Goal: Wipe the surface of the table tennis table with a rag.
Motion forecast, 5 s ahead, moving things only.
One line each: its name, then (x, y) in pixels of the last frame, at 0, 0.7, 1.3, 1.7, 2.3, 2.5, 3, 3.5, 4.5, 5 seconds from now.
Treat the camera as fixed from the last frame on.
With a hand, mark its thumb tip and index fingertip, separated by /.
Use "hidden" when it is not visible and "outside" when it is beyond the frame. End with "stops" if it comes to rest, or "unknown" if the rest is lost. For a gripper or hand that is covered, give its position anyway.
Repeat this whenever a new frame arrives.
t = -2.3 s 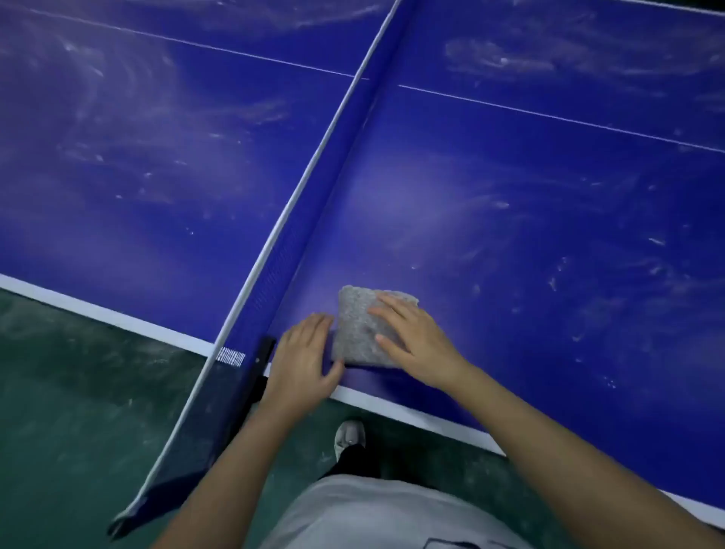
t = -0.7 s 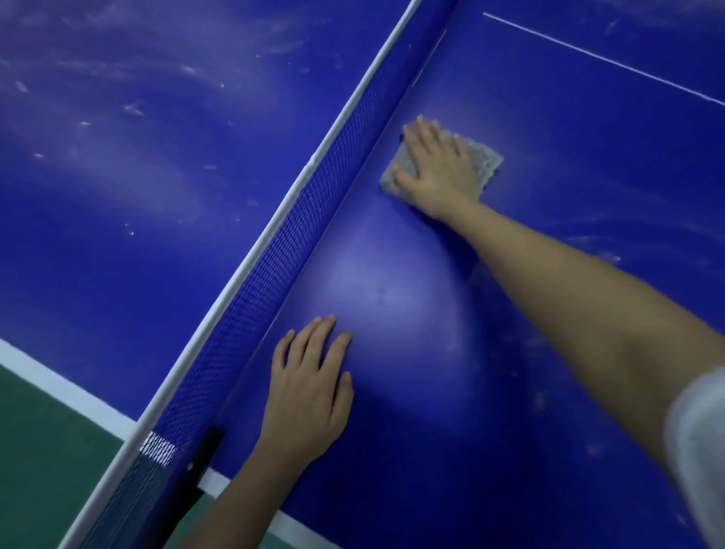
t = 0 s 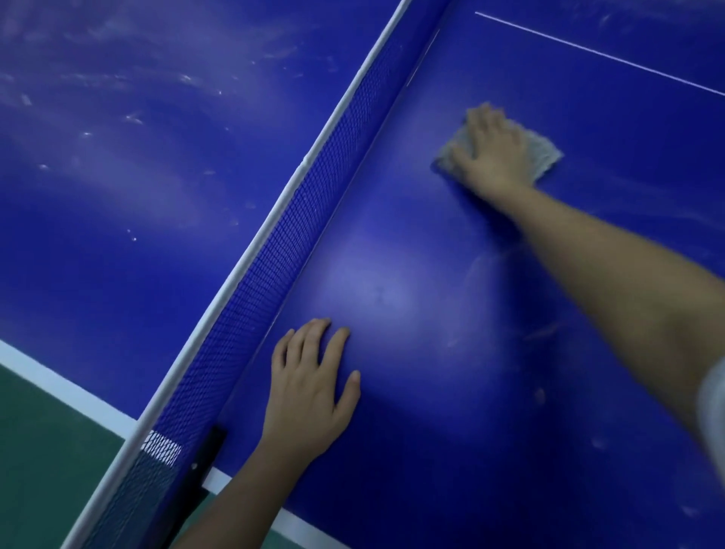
folded gray rag: (496, 161) (529, 222) (463, 411) (513, 333) (578, 492) (438, 496) (662, 319) (626, 222) (645, 140) outside
left hand: (352, 365)/(340, 334) (350, 368)/(337, 334) (435, 252)/(429, 225) (452, 233)/(452, 206) (453, 229)/(455, 204) (454, 232)/(454, 206) (452, 232)/(454, 205) (463, 226)/(455, 203) (470, 221)/(449, 193) (474, 220)/(453, 189)
right hand: (454, 148)/(473, 115) (483, 215)/(499, 173) (422, 439)/(407, 370) (455, 334)/(472, 282) (516, 458)/(552, 408) (382, 486)/(412, 420) (622, 285)/(664, 260) (580, 214)/(597, 174) (613, 120)/(628, 103) outside

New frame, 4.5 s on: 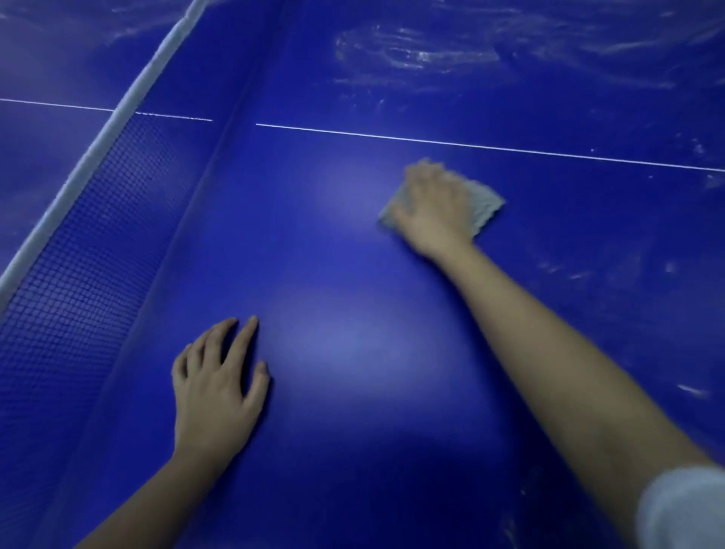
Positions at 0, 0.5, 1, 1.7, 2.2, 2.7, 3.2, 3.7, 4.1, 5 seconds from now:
folded gray rag: (441, 209) (632, 244) outside outside outside outside outside (648, 362) (588, 302) (710, 347)
left hand: (261, 361)/(248, 324) (263, 361)/(249, 321) (263, 362)/(250, 320) (266, 386)/(281, 351) (418, 531)/(425, 465) (416, 543)/(420, 472) (524, 479)/(489, 418) (531, 393)/(504, 345) stops
right hand: (401, 201)/(415, 178) (592, 217)/(618, 193) outside/(374, 514) outside outside outside (699, 427)/(694, 374) (617, 384)/(576, 336) (549, 317)/(531, 268) (668, 364)/(634, 317)

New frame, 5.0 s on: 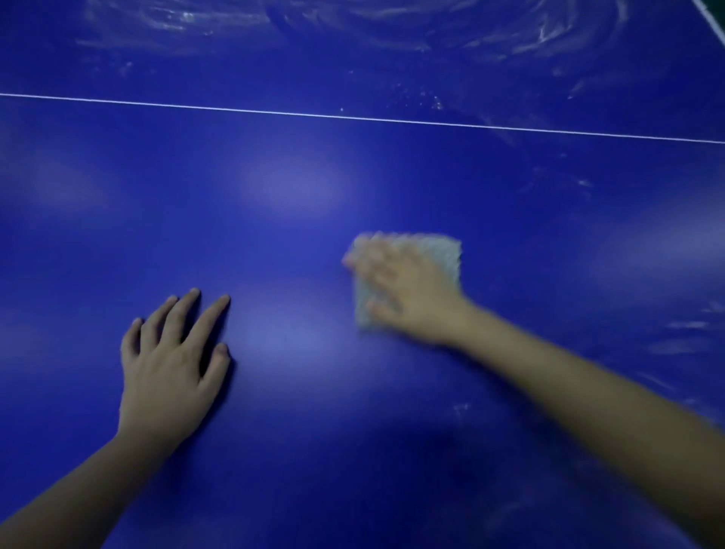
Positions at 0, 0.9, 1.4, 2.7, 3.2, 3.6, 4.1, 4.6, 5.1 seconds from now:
folded gray rag: (407, 282) (539, 392) outside outside outside (666, 324) (570, 252) (477, 193) (665, 236)
left hand: (220, 342)/(219, 303) (217, 360)/(222, 320) outside/(278, 486) outside/(274, 491) (373, 472)/(367, 423) (445, 370)/(435, 329) (447, 345)/(429, 306) (445, 344)/(427, 310) (451, 345)/(428, 310)
right hand: (368, 302)/(354, 263) (489, 373)/(517, 326) outside outside outside (629, 305)/(632, 267) (538, 247)/(526, 216) (444, 192)/(439, 158) (624, 223)/(618, 194)

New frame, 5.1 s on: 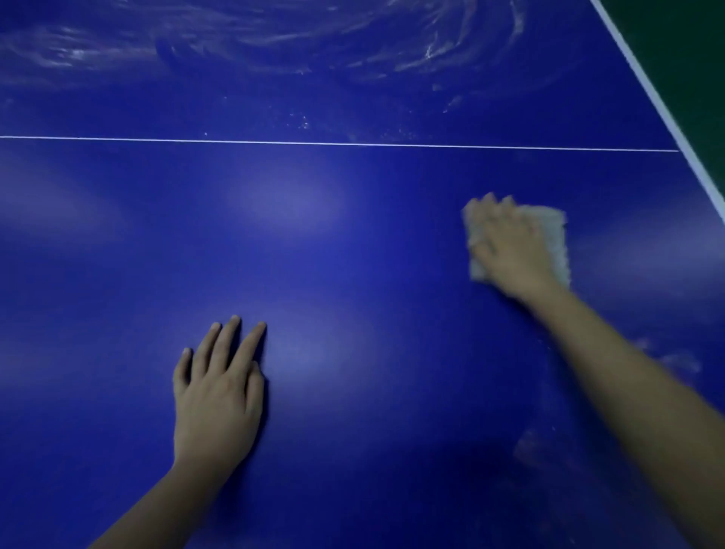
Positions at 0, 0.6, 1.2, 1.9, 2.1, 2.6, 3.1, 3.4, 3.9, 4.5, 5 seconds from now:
folded gray rag: (518, 247) (608, 298) (543, 541) outside outside outside outside outside outside outside outside
left hand: (252, 367)/(255, 330) (251, 366)/(254, 324) (282, 531)/(296, 474) outside outside outside outside outside outside outside/(418, 535) (452, 494)/(446, 446)
right hand: (475, 235)/(476, 205) (566, 278)/(580, 244) (481, 514)/(477, 455) outside outside outside outside outside outside outside (691, 496)/(689, 440)

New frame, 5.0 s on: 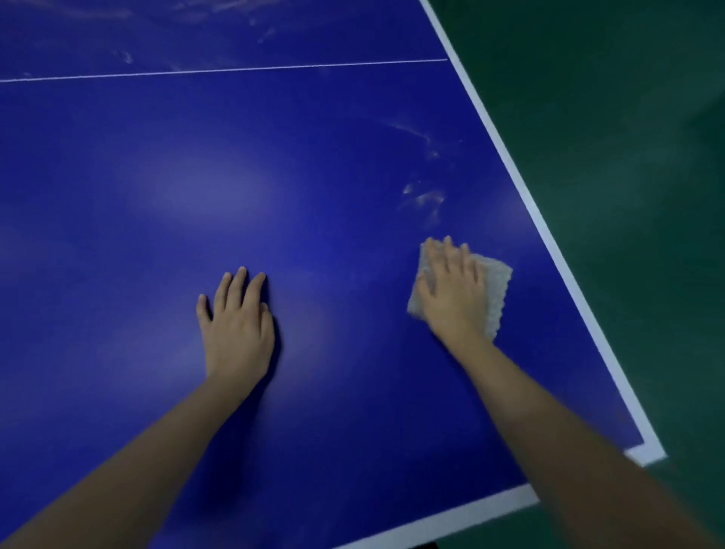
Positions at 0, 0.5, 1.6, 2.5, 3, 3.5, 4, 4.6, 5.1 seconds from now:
folded gray rag: (460, 292) (430, 177) (313, 151) (401, 211) (516, 306) (490, 359) (335, 543) (544, 474) (590, 377)
left hand: (257, 305)/(255, 277) (277, 247)/(256, 226) (281, 246)/(253, 230) (279, 245)/(253, 225) (275, 250)/(256, 224) (222, 435)/(239, 396) (225, 456)/(241, 428) (395, 412)/(393, 385) (480, 335)/(463, 310)
right hand: (423, 274)/(429, 244) (402, 172)/(396, 150) (282, 144)/(279, 117) (375, 215)/(362, 186) (477, 305)/(472, 268) (447, 346)/(447, 307) outside/(262, 527) (497, 475)/(473, 426) (565, 394)/(529, 362)

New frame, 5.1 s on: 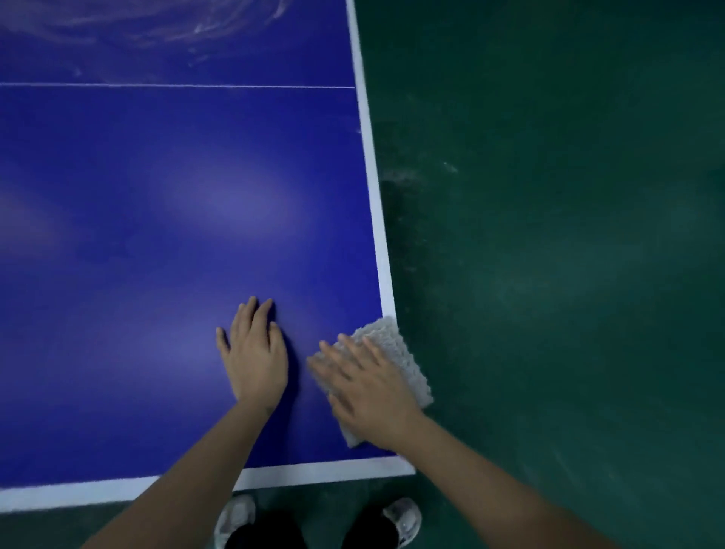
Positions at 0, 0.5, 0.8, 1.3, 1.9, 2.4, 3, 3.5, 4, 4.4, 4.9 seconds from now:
folded gray rag: (372, 381) (356, 262) (353, 195) (353, 141) (315, 73) (295, 61) (267, 66) (249, 74) (100, 64) (30, 43) (117, 50)
left hand: (267, 323)/(266, 300) (285, 319)/(272, 293) (283, 318)/(271, 296) (304, 215)/(284, 214) (294, 113)/(270, 108) (303, 105)/(278, 111) (270, 92)/(249, 106) (188, 111)/(161, 111) (167, 90)/(142, 103) (170, 97)/(144, 103) (169, 95)/(144, 105)
right hand: (331, 391)/(318, 359) (322, 271)/(303, 245) (324, 201)/(306, 180) (327, 148)/(308, 130) (299, 82)/(275, 77) (287, 72)/(264, 73) (276, 81)/(255, 89) (262, 82)/(245, 97) (101, 80)/(70, 81) (7, 49)/outside (125, 63)/(102, 71)

